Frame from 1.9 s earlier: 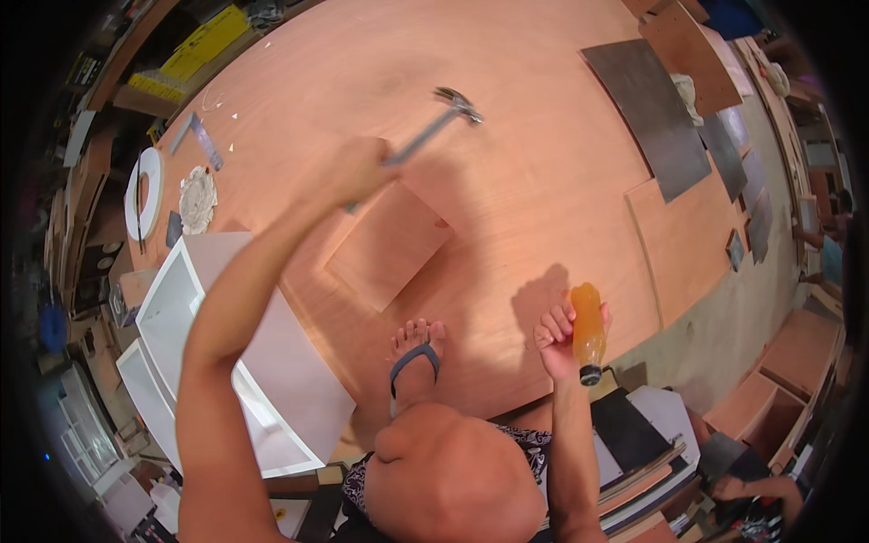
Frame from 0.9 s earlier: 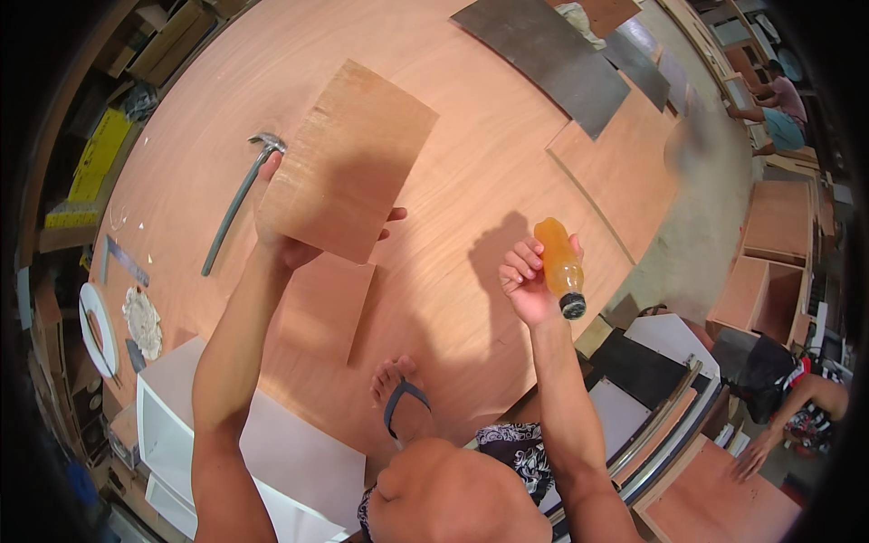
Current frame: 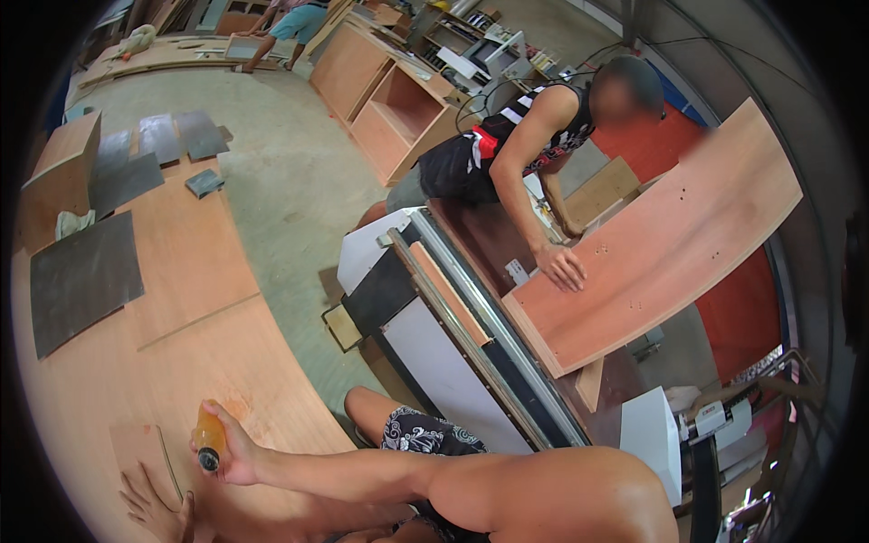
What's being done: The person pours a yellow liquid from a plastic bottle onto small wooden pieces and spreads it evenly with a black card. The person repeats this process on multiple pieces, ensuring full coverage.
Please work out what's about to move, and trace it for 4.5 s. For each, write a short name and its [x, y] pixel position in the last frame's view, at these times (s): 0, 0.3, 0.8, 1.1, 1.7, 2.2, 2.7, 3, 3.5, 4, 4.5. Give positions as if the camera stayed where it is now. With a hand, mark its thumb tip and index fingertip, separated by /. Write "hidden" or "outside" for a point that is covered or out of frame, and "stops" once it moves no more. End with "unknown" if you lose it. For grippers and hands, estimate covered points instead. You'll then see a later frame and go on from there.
plastic bottle of yellow liquid: [209, 437] [215, 434] [227, 446] [225, 395] [152, 452] [144, 443] [147, 443] [146, 440] [174, 470] [134, 426] [165, 482]
small plywood piece: [143, 468] [138, 458] [142, 465] [184, 498] stops
left hand: [184, 497]/[134, 466] [176, 477]/[128, 445] [167, 451]/[143, 419] [215, 488]/[178, 451] [231, 501]/[167, 511] [231, 501]/[169, 511] [229, 501]/[168, 512] [230, 502]/[168, 513] [230, 504]/[168, 515] [230, 502]/[166, 511] [228, 513]/[163, 518]
right hand: [206, 397]/[200, 430] [211, 398]/[206, 430] [228, 410]/[217, 436] [230, 363]/[206, 387] [159, 479]/[155, 463] [154, 472]/[147, 453] [151, 467]/[148, 451] [145, 461]/[145, 447] [173, 486]/[165, 471] [144, 460]/[140, 442] [174, 506]/[161, 489]

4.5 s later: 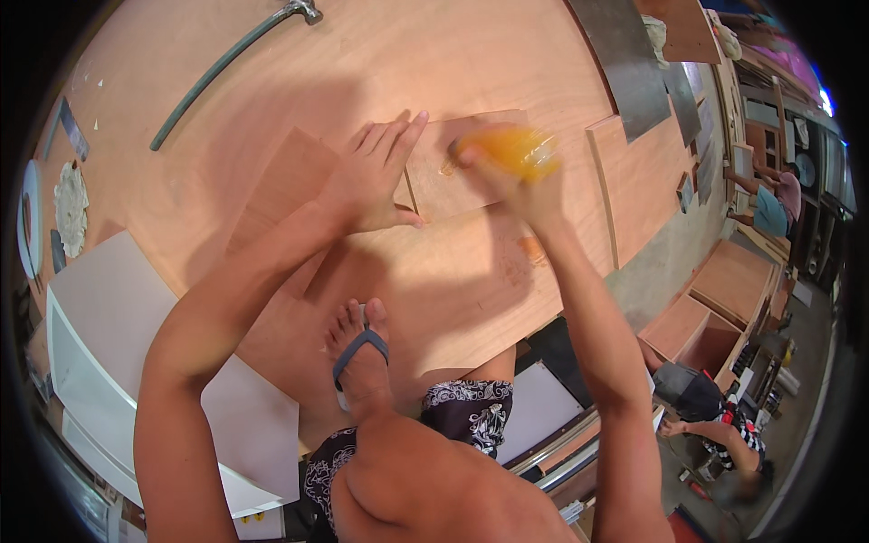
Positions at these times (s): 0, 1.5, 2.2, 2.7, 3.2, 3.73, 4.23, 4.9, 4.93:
plastic bottle of yellow liquid: [505, 151] [573, 112] [563, 105] [603, 108] [512, 141] [486, 167] [532, 126] [527, 137] [530, 138]
left hand: [414, 212]/[422, 112] [411, 180]/[404, 161] [410, 180]/[404, 162] [415, 180]/[410, 160] [408, 181]/[404, 163] [410, 181]/[396, 166] [406, 171]/[395, 166] [377, 136]/[343, 132] [375, 136]/[341, 132]
right hand: [469, 149]/[482, 134] [521, 113]/[533, 111] [524, 101]/[542, 100] [571, 91]/[584, 98] [468, 146]/[489, 131] [455, 157]/[474, 145] [474, 134]/[494, 129] [468, 139]/[495, 126] [468, 140]/[495, 127]

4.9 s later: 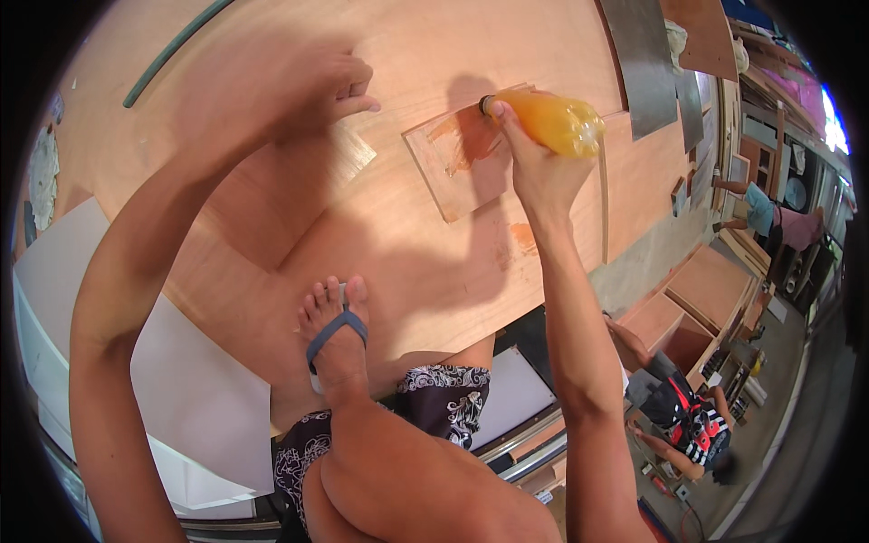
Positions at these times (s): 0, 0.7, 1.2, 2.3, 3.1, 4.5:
plastic bottle of yellow liquid: [546, 119] [488, 144] [508, 122] [525, 134] [533, 127] [537, 167]
left hand: [372, 98]/[334, 91] [381, 97]/[348, 97] [382, 82]/[356, 87] [370, 108]/[381, 85] [407, 126]/[411, 100] [396, 129]/[402, 101]
right hand: [478, 112]/[507, 103] [442, 131]/[465, 118] [440, 118]/[466, 112] [465, 134]/[487, 122] [475, 140]/[492, 116] [508, 153]/[525, 143]

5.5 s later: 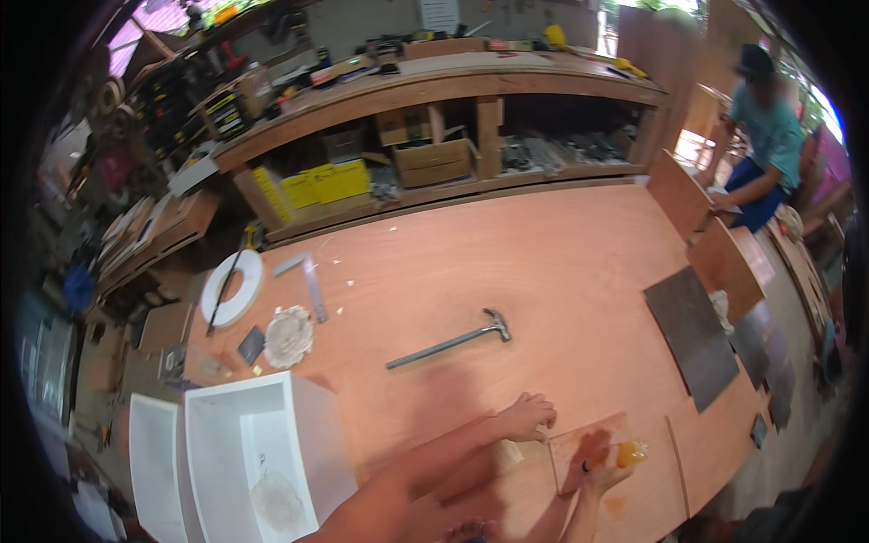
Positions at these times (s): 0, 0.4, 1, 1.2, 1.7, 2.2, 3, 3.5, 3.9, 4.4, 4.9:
plastic bottle of yellow liquid: [619, 456] [631, 443] [634, 449] [632, 455] [656, 459] hidden hidden outside outside [131, 515] [112, 480]
left hand: [546, 443]/[549, 427] [546, 446]/[548, 428] [550, 444]/[552, 427] [548, 444]/[551, 427] [546, 471]/[542, 449] outside outside unknown
right hand: [610, 441]/[612, 443] [634, 425]/[628, 432] [632, 433]/[633, 434] [629, 443]/[632, 443] [652, 444]/[650, 445] [660, 469]/[651, 468] outside outside outside [127, 505]/[129, 513] [108, 471]/[112, 474]

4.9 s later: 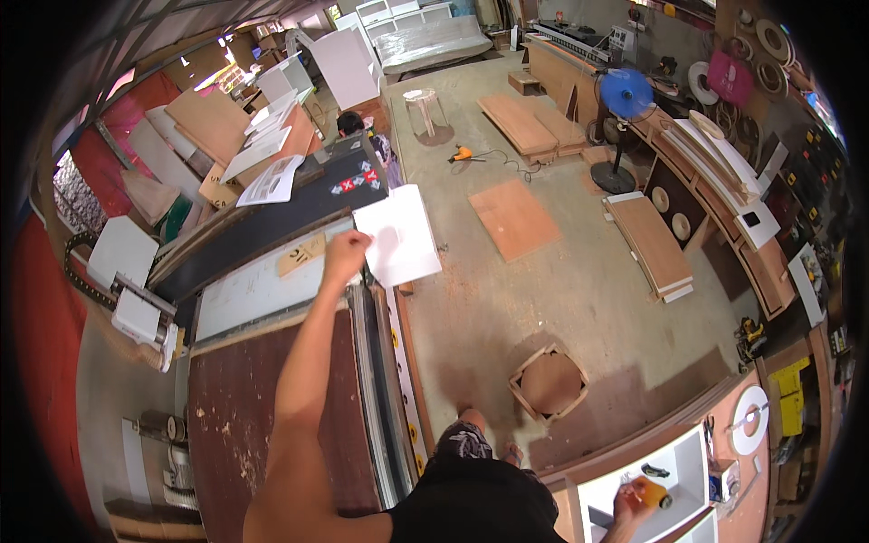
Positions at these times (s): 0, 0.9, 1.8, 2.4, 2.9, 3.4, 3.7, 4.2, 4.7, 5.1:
plastic bottle of yellow liquid: [650, 493] [599, 469] [526, 524] outside hidden hidden hidden hidden hidden hidden
black spreader card: hidden [348, 158] [502, 216] outside outside hidden hidden outside outside hidden
left hand: [374, 239]/[369, 241] [353, 161]/[341, 160] [495, 228]/[500, 210] [592, 540]/[617, 537] outside outside unknown
right hand: [660, 489]/[652, 483] [618, 465]/[603, 467] [538, 539]/[542, 508] outside unknown

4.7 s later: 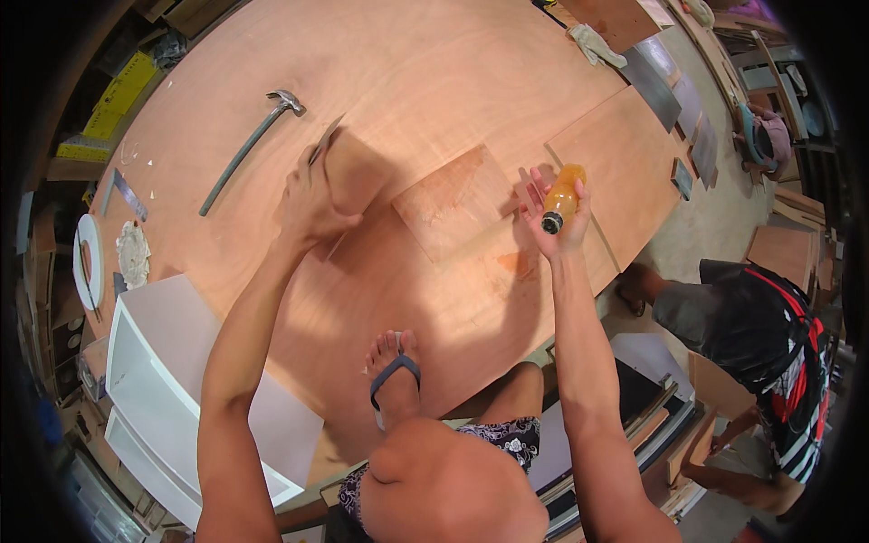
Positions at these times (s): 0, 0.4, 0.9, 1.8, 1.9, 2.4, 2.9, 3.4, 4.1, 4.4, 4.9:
plastic bottle of yellow liquid: [562, 198] [549, 221] [544, 224] [562, 213] [561, 197] [526, 146] [523, 145] [516, 143] [511, 141] [517, 144] [497, 142]
small plywood piece: [342, 187] [384, 145] [413, 143] [417, 145] [412, 142] [413, 146] [413, 147] [414, 148] [416, 150] [415, 154] [408, 153]
black spreader card: [326, 138] [385, 87] [429, 84] [391, 110] [377, 119] [362, 125] [361, 127] [364, 132] [376, 136] [377, 137] [355, 136]
left hand: [355, 214]/[321, 145] [390, 175]/[375, 102] [426, 164]/[415, 105] [381, 191]/[392, 112] [370, 200]/[373, 120] [377, 201]/[364, 124] [380, 205]/[361, 127] [381, 208]/[364, 131] [381, 210]/[370, 137] [381, 212]/[371, 140] [385, 210]/[363, 135]
right hand: [581, 181]/[551, 186] [564, 201]/[541, 195] [560, 208]/[534, 210] [580, 194]/[548, 203] [579, 178]/[548, 189] [532, 119]/[499, 134] [526, 118]/[501, 135] [509, 119]/[494, 133] [502, 119]/[490, 135] [508, 120]/[494, 135] [488, 133]/[486, 133]

